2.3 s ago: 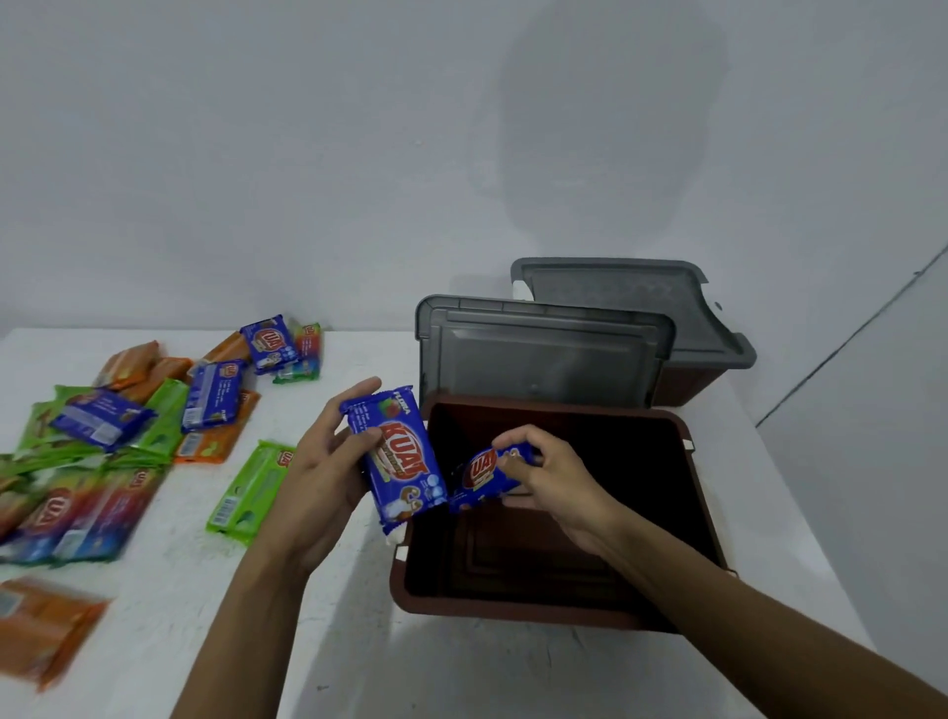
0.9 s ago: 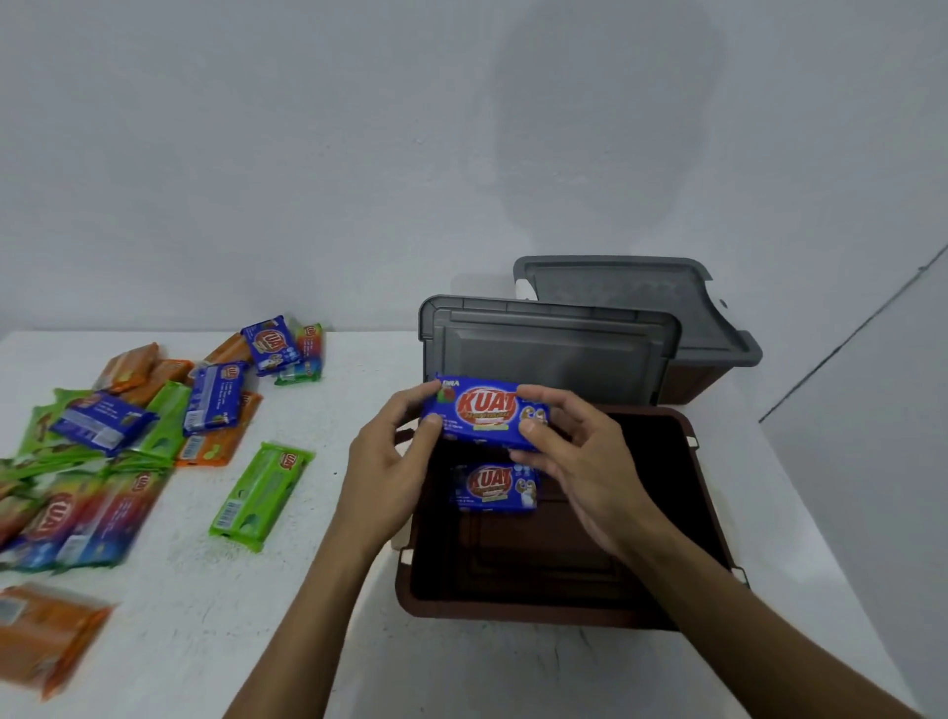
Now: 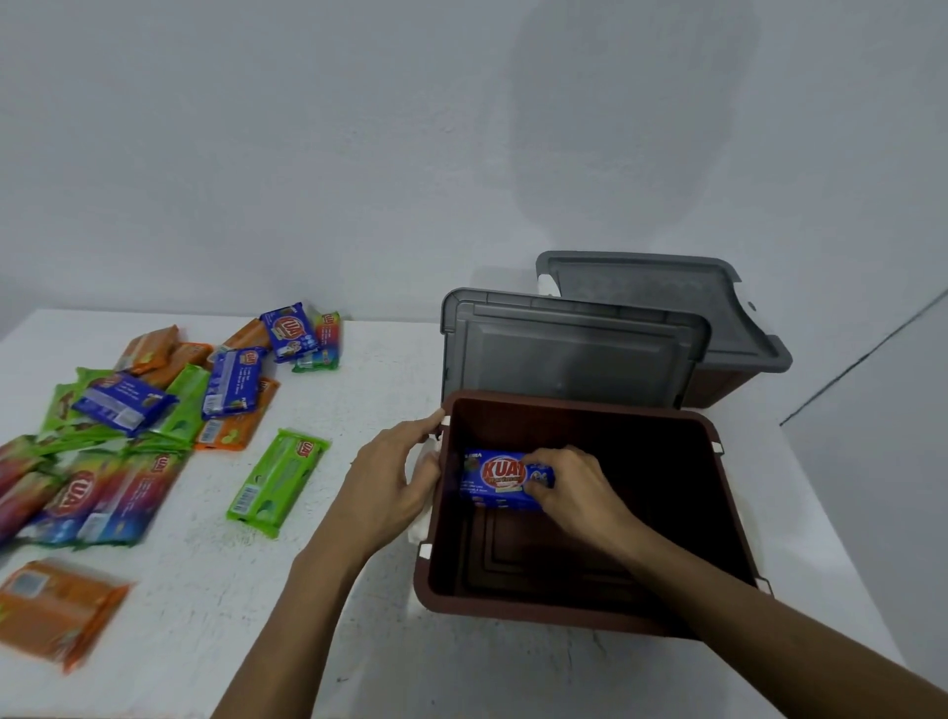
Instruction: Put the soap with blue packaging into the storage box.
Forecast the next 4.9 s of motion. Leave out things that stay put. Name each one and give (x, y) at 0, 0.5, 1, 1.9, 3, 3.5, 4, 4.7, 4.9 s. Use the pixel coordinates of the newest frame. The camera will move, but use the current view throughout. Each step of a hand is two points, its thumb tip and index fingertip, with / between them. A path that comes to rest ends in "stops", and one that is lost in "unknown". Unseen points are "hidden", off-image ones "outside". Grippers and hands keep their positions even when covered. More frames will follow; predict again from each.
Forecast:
green soap packet: (279, 480) (279, 480) (256, 488) (267, 438) (537, 488) (519, 533) (508, 535) stops
orange soap packet: (59, 614) (59, 614) (3, 609) (4, 543) (431, 417) (453, 426) (455, 427) (515, 433) (573, 443)
left hand: (437, 448)/(441, 406) (362, 469)/(369, 433) (144, 552)/(108, 530) (53, 528)/(26, 511) (422, 421)/(410, 386) (440, 431)/(429, 393) (445, 432)/(435, 392) (501, 440)/(497, 398) (471, 431)/(474, 398)
right hand: (524, 480)/(523, 448) (442, 410)/(446, 403) (252, 499)/(230, 455) (275, 425)/(247, 409) (549, 489)/(547, 477) (538, 539)/(530, 524) (531, 537)/(514, 513) (551, 439)/(543, 407) (602, 446)/(594, 414)

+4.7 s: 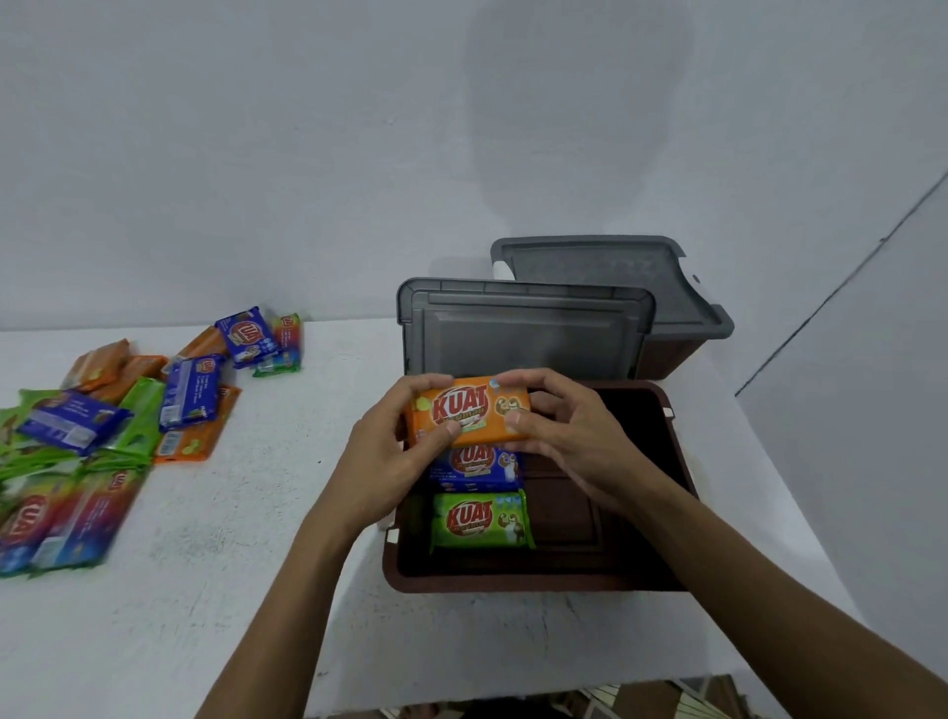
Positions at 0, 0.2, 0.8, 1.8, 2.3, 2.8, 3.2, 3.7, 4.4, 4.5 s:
orange soap packet: (468, 411) (526, 417) (563, 459) (550, 472) stops
blue soap packet: (247, 336) (247, 336) (247, 336) (247, 336) (247, 336) (242, 334) (245, 337) (267, 334) (446, 382) (466, 390)
blue soap packet: (191, 390) (191, 390) (191, 390) (191, 390) (191, 390) (192, 385) (192, 385) (199, 389) (323, 367) (344, 365)
left hand: (457, 419)/(452, 380) (431, 416)/(432, 384) (416, 428)/(421, 401) (387, 434)/(394, 408) (198, 424)/(196, 405) (222, 416)/(186, 396) (210, 408)/(185, 390) (153, 385)/(157, 382) (311, 387)/(287, 351) (331, 387)/(306, 348)
right hand: (507, 416)/(498, 386) (557, 419)/(548, 389) (591, 461)/(577, 430) (501, 404)/(489, 395) (294, 357)/(284, 348) (246, 363)/(231, 333) (237, 370)/(228, 351) (276, 324)/(268, 303) (472, 381)/(450, 347) (481, 368)/(470, 363)

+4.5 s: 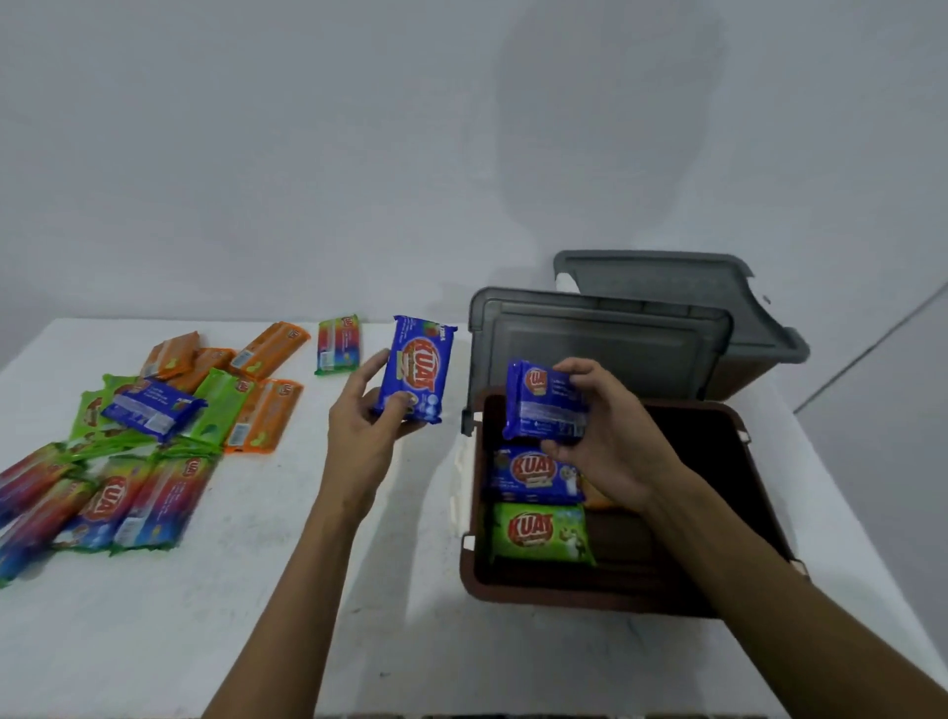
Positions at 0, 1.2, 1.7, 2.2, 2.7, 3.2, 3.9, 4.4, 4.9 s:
blue soap packet: (547, 402) (580, 450) (582, 454) (549, 460) (539, 461) (551, 466) (551, 466) hidden hidden
blue soap packet: (418, 369) (468, 389) (471, 392) (471, 392) (476, 390) (528, 421) (588, 424) (553, 446) (539, 451)
left hand: (409, 390)/(387, 351) (453, 404)/(436, 366) (456, 407)/(437, 368) (456, 406)/(437, 368) (460, 404)/(443, 364) (491, 405)/(500, 363) (482, 414)/(488, 384) (480, 428)/(484, 401) (480, 429)/(482, 400)
right hand: (564, 380)/(555, 375) (588, 442)/(613, 443) (583, 435)/(592, 416) (566, 459)/(579, 452) (570, 449)/(569, 443) (561, 393)/(570, 350) (580, 426)/(582, 403) (565, 434)/(568, 428) (557, 451)/(559, 441)

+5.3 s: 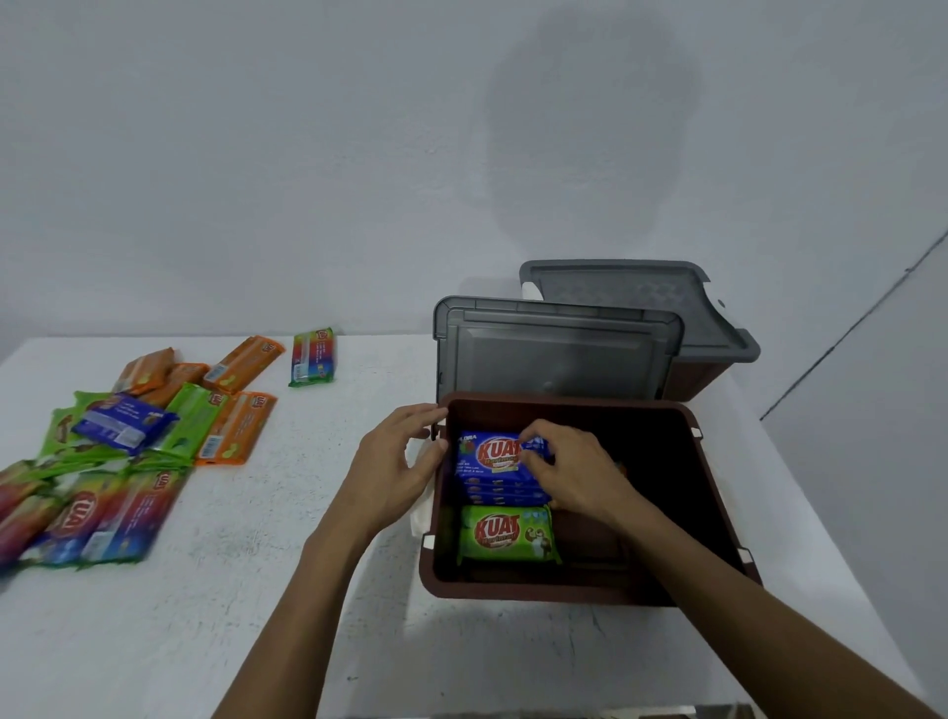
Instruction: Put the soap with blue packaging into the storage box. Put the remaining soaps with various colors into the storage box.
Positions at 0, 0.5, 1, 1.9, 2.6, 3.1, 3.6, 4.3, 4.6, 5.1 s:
blue soap packet: (124, 422) (124, 422) (103, 415) (102, 399) (231, 380) (418, 386) (475, 405) (492, 396) (481, 396) (516, 403)
orange soap packet: (237, 427) (237, 427) (237, 427) (225, 400) (323, 388) (529, 445) (603, 469) (597, 479) (588, 475) (588, 475)
left hand: (444, 438)/(447, 406) (337, 448)/(344, 423) (159, 441)/(141, 418) (132, 423)/(143, 395) (214, 381)/(194, 364) (401, 383)/(385, 361) (462, 405)/(442, 380) (476, 407)/(451, 414) (483, 402)/(438, 341) (477, 393)/(460, 394)
right hand: (519, 451)/(522, 437) (411, 387)/(410, 377) (234, 421)/(237, 396) (208, 409)/(207, 397) (360, 350)/(344, 347) (561, 426)/(551, 415) (617, 452)/(603, 451) (598, 477)/(597, 457) (559, 436)/(555, 408) (541, 421)/(551, 378)

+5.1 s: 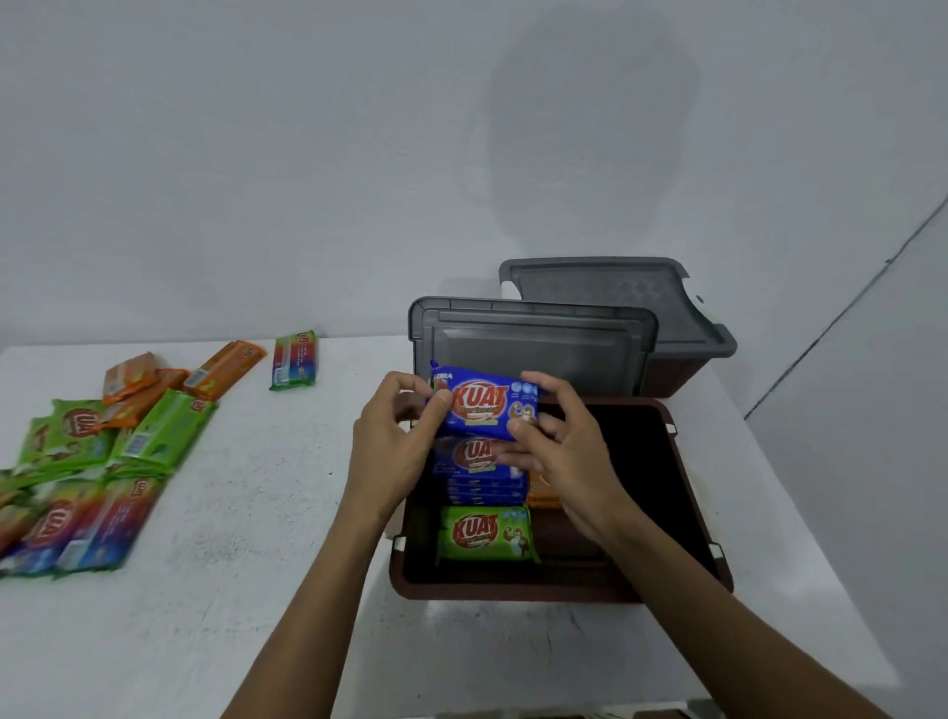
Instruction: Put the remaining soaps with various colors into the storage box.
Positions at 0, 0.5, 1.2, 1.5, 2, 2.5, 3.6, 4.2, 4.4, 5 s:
blue soap packet: (484, 403) (481, 441) (468, 445) (481, 448) stops
rainbow soap packet: (295, 360) (295, 360) (295, 360) (295, 360) (287, 358) (300, 361) (450, 374) (583, 457) (591, 485) (572, 525)
rainbow soap packet: (111, 523) (111, 523) (111, 523) (111, 523) (116, 501) (127, 509) (320, 388) (458, 399) stops
left hand: (446, 394)/(431, 395) (418, 418)/(419, 407) (402, 429)/(410, 410) (315, 432)/(322, 416) (162, 499)/(127, 480) (160, 510)/(125, 496) (328, 406)/(296, 368) (452, 414)/(431, 373) stops
right hand: (512, 420)/(522, 377) (503, 439)/(508, 424) (474, 414)/(484, 393) (377, 371)/(383, 356) (265, 383)/(263, 357) (286, 393)/(289, 380) (475, 357)/(462, 335) (600, 448)/(590, 420) (603, 474)/(594, 449) (586, 524)/(584, 483)

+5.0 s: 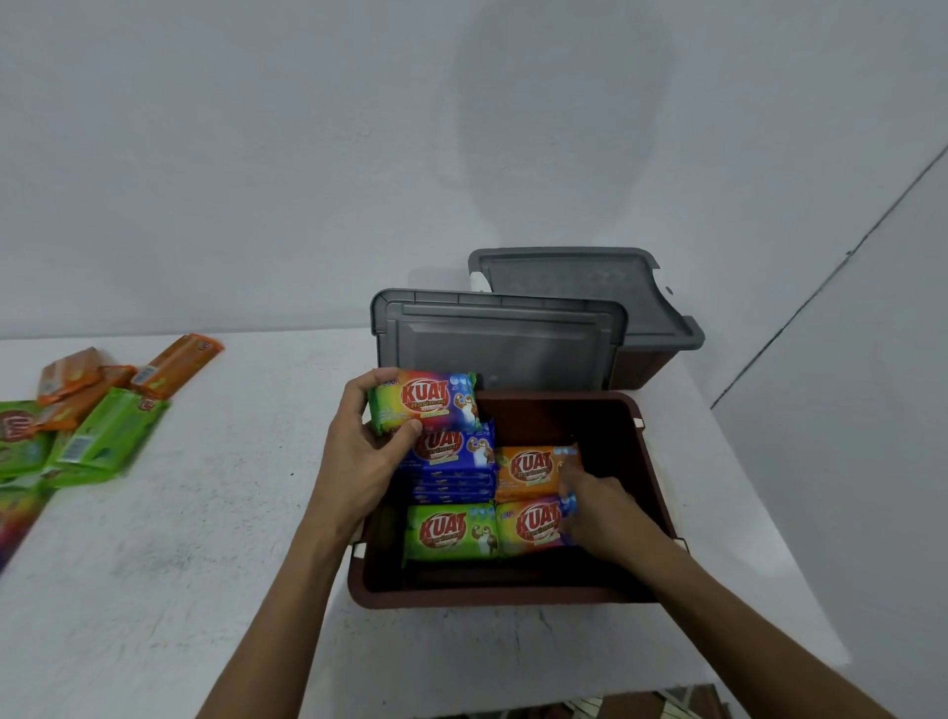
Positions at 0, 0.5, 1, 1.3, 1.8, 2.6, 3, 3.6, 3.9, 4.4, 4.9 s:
rainbow soap packet: (424, 402) (434, 407) (488, 423) (538, 480) (543, 516) stops
orange soap packet: (176, 365) (176, 365) (176, 365) (176, 365) (176, 365) (176, 365) (176, 365) (164, 370) (182, 376) (221, 368) (330, 368)
green soap packet: (110, 430) (110, 430) (110, 430) (110, 430) (110, 430) (110, 430) (110, 430) (116, 420) (120, 425) (120, 419) (200, 396)
left hand: (419, 418)/(397, 376) (430, 426)/(411, 377) (451, 438)/(446, 383) (418, 433)/(418, 391) (402, 448)/(401, 411) (401, 454)/(404, 414) (249, 446)/(259, 419) (128, 442)/(79, 417) (129, 440)/(90, 417) (126, 429)/(76, 397) (215, 415)/(147, 363)
right hand: (554, 520)/(553, 479) (549, 474)/(555, 457) (529, 417)/(522, 395) (564, 464)/(554, 446) (566, 505)/(560, 492) (544, 473)/(558, 450) (346, 369)/(358, 355) (155, 376)/(133, 356) (170, 386)/(149, 362) (200, 353)/(193, 329) (318, 355)/(309, 333)

